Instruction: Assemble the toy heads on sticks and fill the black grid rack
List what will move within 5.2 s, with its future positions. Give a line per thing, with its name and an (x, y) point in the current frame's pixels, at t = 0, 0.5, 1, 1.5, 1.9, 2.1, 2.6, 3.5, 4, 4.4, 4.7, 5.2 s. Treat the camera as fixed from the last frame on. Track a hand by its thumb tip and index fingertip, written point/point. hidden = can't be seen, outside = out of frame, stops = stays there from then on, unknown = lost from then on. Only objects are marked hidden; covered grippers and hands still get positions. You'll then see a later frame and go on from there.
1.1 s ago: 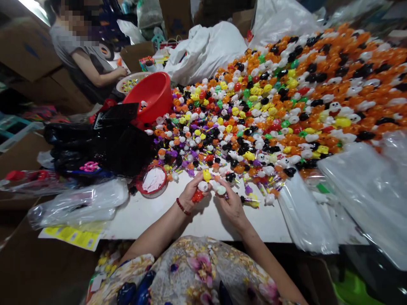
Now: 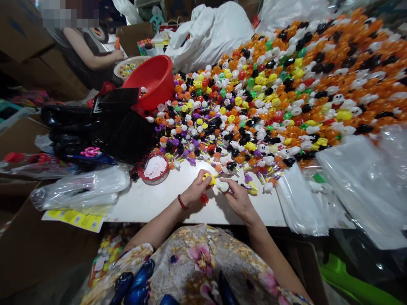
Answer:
pale green toy head on stick: (223, 186) (226, 186) (255, 175) hidden hidden hidden hidden hidden hidden hidden hidden hidden
toy stick with whitish top: (216, 190) (220, 191) (247, 179) (214, 190) (217, 188) (217, 190) (213, 196) (217, 199) (253, 170) hidden hidden hidden
yellow toy head: (210, 179) (214, 182) (244, 166) stops
red toy head: (204, 199) (206, 201) (205, 200) (205, 184) (208, 186) (208, 187) (208, 191) (213, 194) (248, 163) (253, 161) stops
white toy head with red face: hidden hidden (207, 173) (206, 174) (206, 174) (206, 174) (206, 174) (206, 174) (204, 173) (203, 176) (194, 176) (201, 178)
toy stick with orange top: hidden hidden hidden hidden hidden hidden hidden hidden hidden hidden (216, 156) (212, 178)
left hand: (213, 177)/(210, 178) (219, 179)/(214, 184) (209, 192)/(211, 185) (204, 180)/(203, 181) (208, 180)/(207, 182) (209, 180)/(209, 183) (204, 177)/(207, 189) (210, 182)/(211, 189) (207, 172)/(207, 170) (209, 178)/(204, 175) (199, 175)/(197, 175) (205, 177)/(204, 177)
right hand: (223, 190)/(216, 182) (219, 188)/(223, 191) (248, 174)/(248, 169) (216, 194)/(212, 185) (219, 193)/(216, 186) (220, 193)/(215, 187) (216, 196)/(218, 197) (214, 198)/(217, 202) (254, 176)/(256, 174) (216, 171)/(213, 167) (211, 165)/(208, 166) (215, 177)/(219, 178)

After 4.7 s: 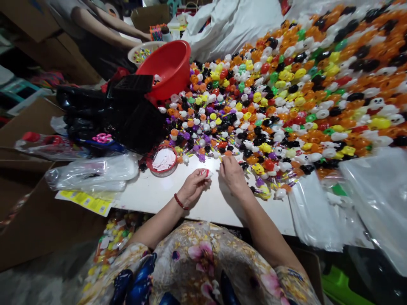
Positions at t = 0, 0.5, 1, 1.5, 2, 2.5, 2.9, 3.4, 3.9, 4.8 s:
white toy head with red face: (205, 174) (212, 176) (216, 181) (217, 183) (219, 184) (220, 184) (221, 190) (223, 187) (255, 164) hidden
toy stick with orange top: (228, 154) (223, 178) (225, 183) (227, 183) (228, 184) (227, 186) (226, 193) (226, 190) hidden hidden
left hand: (209, 173)/(207, 172) (215, 176)/(214, 175) (216, 175)/(215, 180) (218, 176)/(217, 181) (220, 178)/(218, 182) (221, 178)/(218, 183) (224, 182)/(221, 190) (228, 184)/(223, 188) (214, 158)/(217, 154) (228, 145)/(227, 139)
right hand: (222, 163)/(218, 163) (227, 177)/(230, 178) (227, 181)/(231, 185) (231, 180)/(235, 184) (231, 181)/(234, 185) (227, 188)/(230, 188) (227, 192)/(229, 193) (228, 190)/(229, 193) (260, 177)/(258, 170) (239, 180)/(239, 167)

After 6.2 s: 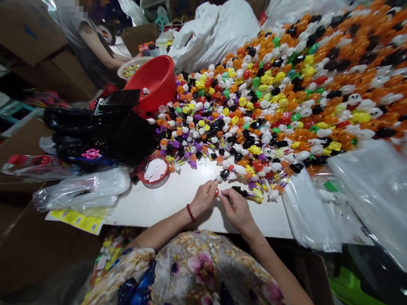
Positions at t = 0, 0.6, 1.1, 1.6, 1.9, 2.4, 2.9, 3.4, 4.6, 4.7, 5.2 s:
toy stick with purple top: hidden (200, 167) (228, 185) (235, 196) (236, 195) (226, 191) (215, 190) (216, 199) hidden hidden hidden
small white toy head: hidden hidden hidden hidden hidden hidden (204, 188) (209, 196) hidden hidden hidden
yellow toy head: hidden hidden hidden hidden hidden (209, 159) (206, 162) (206, 162) (198, 168) (197, 172) (193, 180)
left hand: (218, 180)/(215, 193) (201, 169)/(204, 168) (224, 142)/(229, 141) (236, 125)/(234, 119) (232, 117)/(231, 119) (204, 148)/(200, 160) (206, 177)/(206, 185) (213, 183)/(209, 192) (204, 168)/(200, 165) (200, 168)/(197, 169) (193, 167)/(194, 177)
right hand: (221, 194)/(218, 197) (220, 185)/(217, 172) (230, 190)/(227, 173) (237, 200)/(233, 184) (237, 200)/(233, 184) (224, 196)/(222, 183) (218, 195)/(213, 186) (222, 201)/(214, 195) (212, 158)/(208, 158) (209, 153)/(205, 151) (213, 177)/(207, 173)

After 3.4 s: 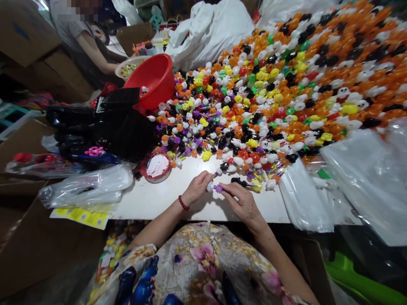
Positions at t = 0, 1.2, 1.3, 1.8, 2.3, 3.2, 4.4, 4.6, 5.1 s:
yellow toy head: (207, 156) (200, 161) (198, 165) (195, 171) (205, 177) (210, 178) hidden hidden hidden
toy stick with orange top: hidden hidden hidden (207, 166) (212, 177) (214, 180) hidden hidden hidden
orange pumpkin toy on stick: hidden hidden hidden hidden hidden hidden hidden (217, 168) (222, 185)
left hand: (214, 174)/(211, 183) (205, 162)/(200, 159) (201, 161)/(198, 163) (194, 160)/(196, 170) (205, 166)/(202, 178) (207, 166)/(204, 177) (210, 165)/(208, 166) (208, 159)/(209, 161) (201, 151)/(203, 149)
right hand: (223, 190)/(216, 185) (212, 152)/(208, 152) (209, 148)/(205, 146) (214, 168)/(208, 165) (217, 179)/(212, 177) (215, 183)/(215, 185) (216, 172)/(208, 159) (219, 173)/(214, 159) (224, 188)/(216, 175)

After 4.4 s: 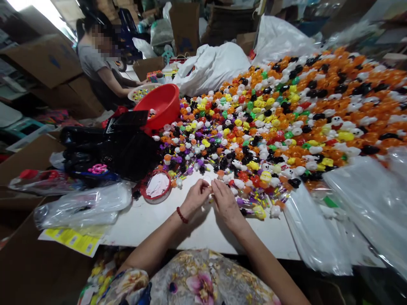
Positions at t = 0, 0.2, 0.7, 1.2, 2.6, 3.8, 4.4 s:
orange pumpkin toy on stick: hidden (218, 192) (223, 210) (211, 196) (232, 192) (223, 195) (223, 188)
toy stick with purple top: hidden hidden hidden (212, 185) (229, 179) (219, 190) (217, 187)
small orange toy head: hidden hidden hidden hidden (216, 157) hidden (209, 184)
left hand: (211, 187)/(209, 189) (209, 181)/(210, 183) (202, 172)/(204, 170) (210, 181)/(211, 188) (217, 150)/(213, 154) unknown
right hand: (217, 195)/(209, 181) (220, 197)/(215, 182) (225, 213)/(217, 199) (215, 193)/(211, 175) (223, 185)/(222, 173) (216, 191)/(213, 190) (214, 190)/(219, 193)

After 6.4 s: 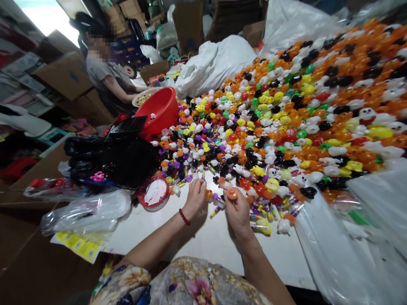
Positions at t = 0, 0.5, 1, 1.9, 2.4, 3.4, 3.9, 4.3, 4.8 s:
orange pumpkin toy on stick: (232, 194) (221, 200) (221, 199) (235, 197) (231, 196) (238, 190) (235, 193) (229, 195) (224, 197)
white skull toy head: hidden hidden hidden (211, 183) (215, 189) (199, 186) (206, 205) stops
left hand: (204, 182)/(206, 186) (214, 168)/(212, 167) (224, 151)/(232, 147) (215, 179)/(210, 183) (218, 181)/(212, 186) (201, 181)/(198, 184) (200, 180)/(200, 183) (201, 145)/(204, 143) (202, 133)/(204, 129)
right hand: (224, 192)/(220, 188) (223, 195)/(221, 177) (224, 200)/(225, 176) (220, 192)/(219, 184) (218, 194)/(219, 192) (228, 186)/(225, 180) (225, 189)/(222, 184) (221, 192)/(218, 186) (217, 194)/(217, 184)

